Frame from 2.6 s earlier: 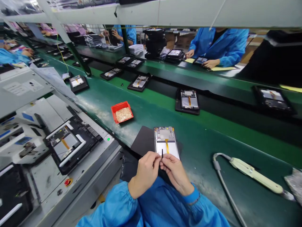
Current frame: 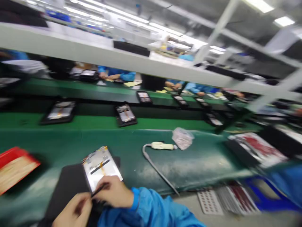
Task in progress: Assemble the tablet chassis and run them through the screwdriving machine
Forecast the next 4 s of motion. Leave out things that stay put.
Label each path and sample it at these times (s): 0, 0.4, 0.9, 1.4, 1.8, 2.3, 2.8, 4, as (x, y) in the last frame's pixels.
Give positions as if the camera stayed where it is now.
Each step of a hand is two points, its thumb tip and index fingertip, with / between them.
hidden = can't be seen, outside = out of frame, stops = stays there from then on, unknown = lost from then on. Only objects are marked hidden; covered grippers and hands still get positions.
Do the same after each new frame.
small black adhesive strip: (99, 189) (95, 191) (88, 195) (86, 191) (85, 195) (94, 168) (111, 175) (113, 180)
left hand: (93, 196)/(94, 197) (85, 193)/(92, 190) (83, 192)/(89, 193) (79, 198)/(86, 197) (79, 198)/(86, 195) (17, 183)/(25, 180) (12, 163)/(17, 158) (104, 204)/(109, 188)
right hand: (92, 201)/(96, 191) (91, 195)/(90, 193) (88, 199)/(91, 192) (84, 196)/(88, 192) (82, 196)/(87, 192) (94, 175)/(98, 171) (114, 177)/(113, 176) (121, 183)/(111, 184)

